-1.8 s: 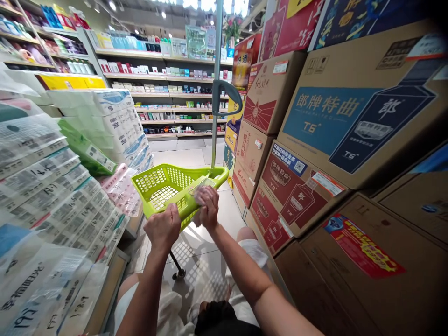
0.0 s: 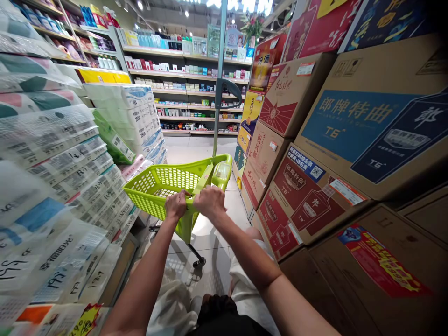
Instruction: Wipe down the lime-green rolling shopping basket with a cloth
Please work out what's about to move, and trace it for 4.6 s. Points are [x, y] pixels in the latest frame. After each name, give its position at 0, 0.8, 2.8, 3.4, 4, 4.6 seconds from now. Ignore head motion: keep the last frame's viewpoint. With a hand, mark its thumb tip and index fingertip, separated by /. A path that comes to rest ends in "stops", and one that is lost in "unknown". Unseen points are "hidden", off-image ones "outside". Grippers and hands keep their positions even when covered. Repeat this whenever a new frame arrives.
small pinkish-gray cloth: [201, 192] [224, 176] hidden [228, 183] [215, 186] [205, 191]
left hand: [183, 191]/[190, 196] [203, 194]/[209, 199] [202, 194]/[202, 200] [186, 200]/[187, 208] [180, 202]/[183, 206] [176, 206]/[180, 214]
right hand: [197, 196]/[200, 199] [224, 173]/[225, 172] unknown

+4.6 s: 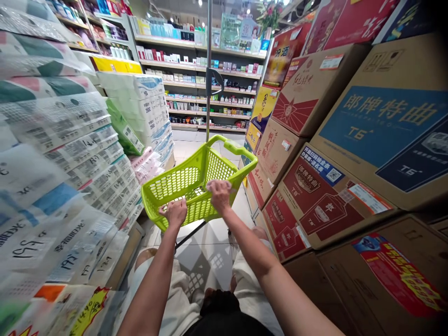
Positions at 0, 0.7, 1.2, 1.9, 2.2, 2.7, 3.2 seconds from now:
small pinkish-gray cloth: [214, 187] [190, 203] [224, 191] [226, 192] [234, 188] [228, 196] [213, 203]
left hand: [184, 199]/[188, 208] [168, 202]/[173, 200] [182, 198]/[193, 206] [175, 200]/[185, 209] [179, 200]/[186, 206] [185, 199]/[192, 205] [181, 199]/[188, 205]
right hand: [215, 192]/[209, 187] [195, 210]/[189, 205] [221, 199]/[216, 191] [226, 199]/[223, 189] [232, 197]/[234, 186] [227, 200]/[228, 190] [212, 209]/[206, 205]

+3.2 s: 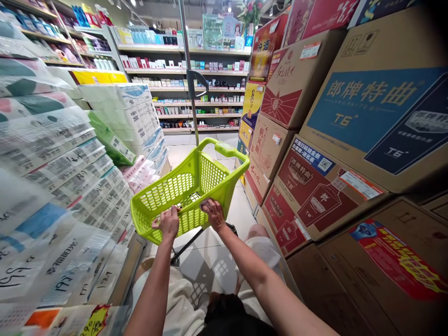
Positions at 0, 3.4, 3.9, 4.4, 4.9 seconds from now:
lime-green rolling shopping basket: [189, 193] [196, 188] stops
small pinkish-gray cloth: [208, 205] [218, 205] [214, 192] [213, 204] [209, 212]
left hand: [174, 206]/[182, 211] [180, 219]/[185, 224] [189, 218]/[193, 222] [192, 218]/[194, 219] [189, 217]/[186, 221]
right hand: [208, 212]/[202, 208] [213, 205]/[215, 193] [212, 203]/[212, 190] [212, 209]/[212, 200] [210, 216]/[208, 205]

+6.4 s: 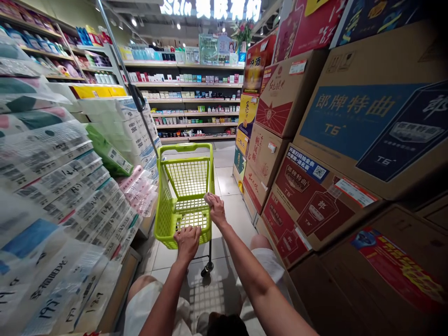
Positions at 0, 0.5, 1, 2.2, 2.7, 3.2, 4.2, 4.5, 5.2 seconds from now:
lime-green rolling shopping basket: [186, 194] [183, 197] [182, 197] [183, 204] [185, 200] stops
small pinkish-gray cloth: [209, 199] [213, 229] [211, 230] [215, 211] [220, 217] [223, 232] [227, 217] [229, 220] [225, 228]
left hand: [198, 230]/[199, 233] [191, 235]/[191, 238] [191, 235]/[191, 237] [195, 235]/[190, 243] [201, 233]/[195, 241] [210, 230]/[203, 238] [205, 225]/[201, 238] [205, 226]/[201, 237] [208, 227]/[205, 239]
right hand: [214, 210]/[206, 199] [212, 229]/[211, 218] [214, 228]/[210, 214] [217, 219]/[212, 209] [221, 220]/[218, 211] [228, 230]/[227, 216] [231, 220]/[230, 207] [228, 227]/[229, 213] [225, 231]/[225, 217]

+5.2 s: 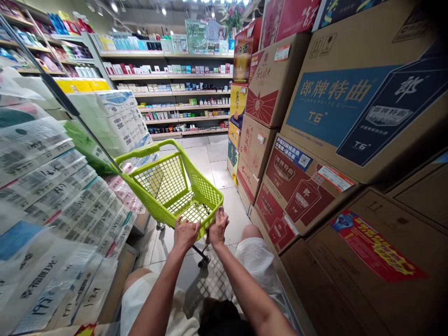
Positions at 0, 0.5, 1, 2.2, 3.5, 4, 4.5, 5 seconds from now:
lime-green rolling shopping basket: [174, 192] [171, 194] [171, 193] [167, 193] [164, 200] [164, 200] [169, 202] [170, 204]
small pinkish-gray cloth: [216, 219] [214, 219] [223, 212] [224, 211] [214, 221] [222, 208] [220, 214] [228, 203]
left hand: [197, 220]/[196, 231] [199, 216]/[198, 227] [201, 218]/[201, 228] [196, 212]/[192, 214] [189, 205]/[186, 210] [191, 204]/[188, 211] [203, 203]/[198, 209] [191, 201]/[187, 207]
right hand: [216, 222]/[216, 209] [213, 223]/[215, 209] [224, 210]/[225, 198] [225, 215]/[222, 201] [222, 218]/[226, 204] [221, 213]/[217, 199] [227, 205]/[231, 193] [233, 204]/[231, 191]

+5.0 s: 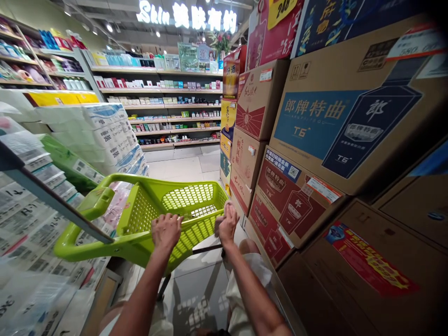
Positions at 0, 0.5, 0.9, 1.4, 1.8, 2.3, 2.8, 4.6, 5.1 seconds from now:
lime-green rolling shopping basket: [160, 222] [164, 219] [168, 224] [169, 221] [169, 223] [171, 219] [174, 217] [174, 218] [178, 215]
small pinkish-gray cloth: [222, 217] [227, 210] [224, 210] [221, 208] [202, 213] [185, 216] [194, 219] hidden hidden
left hand: [183, 217]/[179, 224] [180, 220]/[174, 233] [183, 222]/[178, 231] [165, 224]/[164, 217] [121, 237]/[111, 229] [141, 226]/[134, 229] [148, 226]/[142, 228] [146, 230]/[138, 234] [154, 230]/[146, 234]
right hand: [228, 218]/[225, 204] [226, 218]/[222, 205] [223, 218]/[219, 205] [221, 217]/[216, 205] [200, 225]/[191, 215] [188, 228]/[177, 216] [194, 232]/[187, 220] unknown

